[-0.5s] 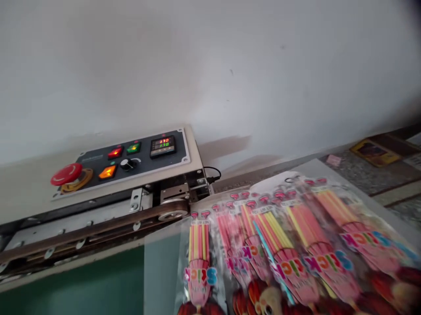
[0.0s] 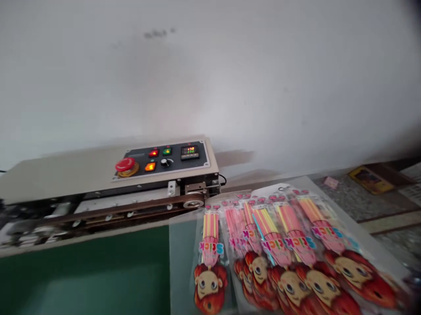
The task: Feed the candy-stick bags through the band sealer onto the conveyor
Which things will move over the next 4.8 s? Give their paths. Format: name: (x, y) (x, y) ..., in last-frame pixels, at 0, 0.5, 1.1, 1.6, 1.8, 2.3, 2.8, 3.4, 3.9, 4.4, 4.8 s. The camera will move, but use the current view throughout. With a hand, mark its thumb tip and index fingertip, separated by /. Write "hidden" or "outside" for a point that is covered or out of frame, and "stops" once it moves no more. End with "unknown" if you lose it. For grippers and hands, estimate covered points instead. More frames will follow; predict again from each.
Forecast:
red-haired girl candy-stick bag: (210, 260) (210, 260) (210, 260) (210, 260) (208, 244) (195, 245) (72, 284) (72, 284) hidden hidden hidden
brown-haired boy candy-stick bag: hidden hidden hidden hidden hidden outside (221, 260) (192, 253) (60, 289) (60, 289) hidden

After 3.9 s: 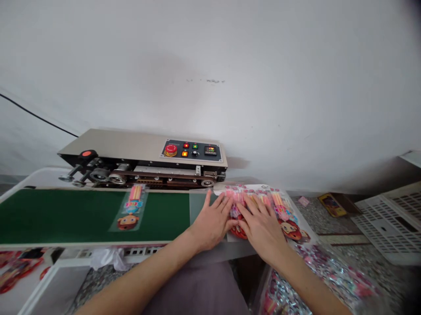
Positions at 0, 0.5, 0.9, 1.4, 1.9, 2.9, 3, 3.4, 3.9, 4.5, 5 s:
red-haired girl candy-stick bag: hidden (230, 210) (228, 209) (221, 207) (220, 208) (212, 210) (205, 211) (148, 210) (148, 210) hidden hidden
red-haired girl candy-stick bag: hidden hidden hidden hidden hidden hidden hidden (228, 215) (218, 213) (158, 209) (158, 209)
left hand: (238, 223)/(237, 201) (218, 219)/(228, 203) (224, 217)/(228, 201) (227, 218)/(228, 201) (225, 220)/(228, 202) (217, 217)/(217, 199) (208, 214)/(209, 198) (221, 224)/(232, 207) (223, 220)/(226, 202) (238, 229)/(241, 209) (231, 225)/(233, 205)
right hand: (242, 217)/(236, 203) (238, 207)/(235, 198) (234, 205)/(232, 200) (233, 196)/(227, 197) (231, 192)/(222, 194) (232, 217)/(226, 207) (231, 217)/(223, 208) (239, 214)/(235, 205) (239, 217)/(235, 203) (246, 210)/(244, 198) (243, 219)/(242, 202)

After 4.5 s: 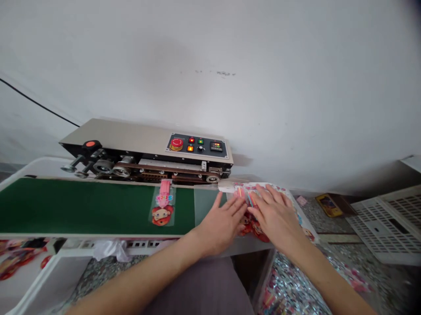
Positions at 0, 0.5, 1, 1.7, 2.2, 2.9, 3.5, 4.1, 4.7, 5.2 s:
red-haired girl candy-stick bag: hidden (230, 211) (227, 211) (218, 207) (171, 204) (171, 204) hidden hidden hidden hidden
red-haired girl candy-stick bag: hidden hidden (238, 204) (234, 207) (222, 206) (155, 203) (155, 203) hidden hidden hidden
red-haired girl candy-stick bag: hidden hidden hidden hidden hidden (226, 205) (189, 198) (107, 200) (107, 200) hidden
red-haired girl candy-stick bag: hidden hidden hidden hidden hidden hidden (222, 208) (185, 199) (96, 201) (96, 201)
red-haired girl candy-stick bag: hidden hidden hidden hidden hidden hidden hidden hidden (235, 212) (220, 205)
left hand: (244, 226)/(246, 206) (236, 221)/(238, 201) (225, 216)/(231, 200) (220, 213)/(221, 195) (226, 216)/(226, 199) (231, 221)/(232, 203) (218, 212)/(220, 197) (211, 213)/(210, 199) (234, 230)/(232, 211) (225, 221)/(227, 203)
right hand: (251, 207)/(249, 195) (248, 216)/(247, 199) (233, 220)/(234, 205) (231, 222)/(233, 207) (243, 215)/(243, 200) (238, 215)/(236, 201) (241, 210)/(240, 195) (228, 207)/(238, 192) (246, 214)/(247, 200) (238, 217)/(236, 201)

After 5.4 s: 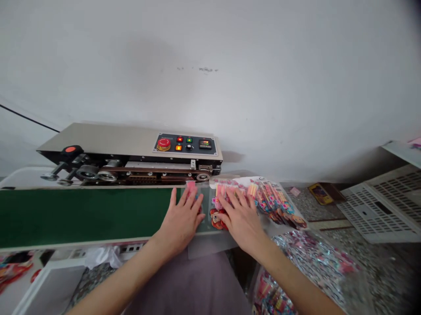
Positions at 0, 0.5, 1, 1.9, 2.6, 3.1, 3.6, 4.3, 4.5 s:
red-haired girl candy-stick bag: (191, 199) (119, 207) (119, 207) hidden hidden hidden hidden hidden hidden
red-haired girl candy-stick bag: (219, 208) (212, 205) (151, 207) (151, 207) hidden hidden hidden hidden hidden
red-haired girl candy-stick bag: hidden hidden (229, 209) (220, 208) (214, 204) (155, 205) (155, 205) hidden hidden
red-haired girl candy-stick bag: hidden hidden hidden hidden (230, 209) (218, 205) (179, 201) (68, 207) (68, 207)
red-haired girl candy-stick bag: hidden hidden hidden hidden hidden hidden (220, 208) (193, 202) (163, 204)
left hand: (208, 212)/(206, 197) (214, 215)/(216, 197) (225, 218)/(228, 200) (221, 215)/(224, 196) (216, 213)/(218, 196) (228, 221)/(229, 201) (204, 210)/(204, 195) (207, 210)/(205, 194) (222, 214)/(224, 198)
right hand: (220, 212)/(219, 195) (232, 211)/(229, 196) (232, 211)/(232, 198) (237, 206)/(232, 196) (236, 204)/(234, 192) (236, 205)/(237, 192) (225, 205)/(226, 191) (223, 203)/(228, 187) (229, 205)/(231, 191)

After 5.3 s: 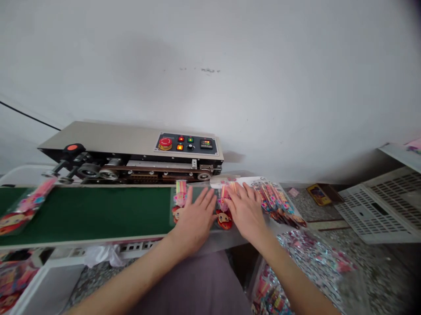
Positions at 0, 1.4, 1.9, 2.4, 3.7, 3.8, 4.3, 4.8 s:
red-haired girl candy-stick bag: (224, 207) (204, 202) (134, 205) (134, 205) hidden hidden hidden hidden
red-haired girl candy-stick bag: hidden (224, 204) (218, 204) (177, 195) hidden hidden hidden hidden
brown-haired boy candy-stick bag: hidden hidden hidden hidden (227, 204) (225, 207) (222, 204) (216, 206)
stack of candy-stick bags: (278, 203) (278, 203) (278, 203) (281, 199) (253, 209) (253, 209) (253, 209) (250, 205)
left hand: (218, 215)/(219, 199) (209, 216)/(209, 197) (220, 219)/(222, 201) (190, 210)/(194, 194) (223, 195)/(225, 194) (222, 198)/(224, 197) (210, 199)/(214, 193) (224, 216)/(225, 194)
right hand: (227, 198)/(226, 187) (223, 203)/(221, 191) (223, 204)/(220, 193) (266, 195)/(264, 186) (239, 178)/(234, 176) (235, 177)/(232, 178) (226, 177)/(224, 183) (241, 202)/(245, 188)

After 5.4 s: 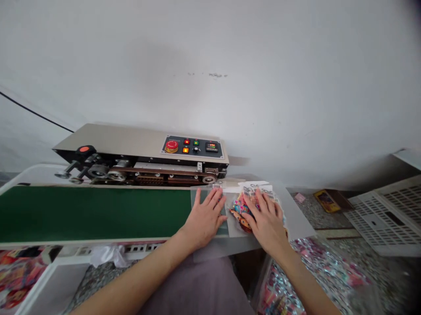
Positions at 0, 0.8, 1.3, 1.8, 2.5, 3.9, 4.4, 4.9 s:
brown-haired boy candy-stick bag: (217, 208) (125, 206) (125, 206) hidden hidden hidden hidden hidden
brown-haired boy candy-stick bag: hidden (221, 208) (223, 208) (223, 211) (181, 200) hidden hidden hidden
brown-haired boy candy-stick bag: hidden hidden hidden hidden hidden (238, 212) (222, 209) (217, 209)
stack of candy-stick bags: (255, 210) (261, 213) (266, 211) (264, 211) (265, 210) (261, 211) (268, 213) (267, 212)
left hand: (227, 217)/(228, 199) (213, 204)/(219, 198) (214, 204)/(219, 204) (225, 219)/(230, 204) (206, 208)/(211, 196) (227, 205)/(228, 194) (212, 200)/(216, 199) (208, 202)/(212, 201)
right hand: (245, 212)/(244, 196) (234, 217)/(231, 202) (231, 194)/(220, 189) (238, 195)/(229, 190) (250, 206)/(245, 196) (245, 207)/(245, 192) (243, 199)/(237, 192) (233, 194)/(231, 194)

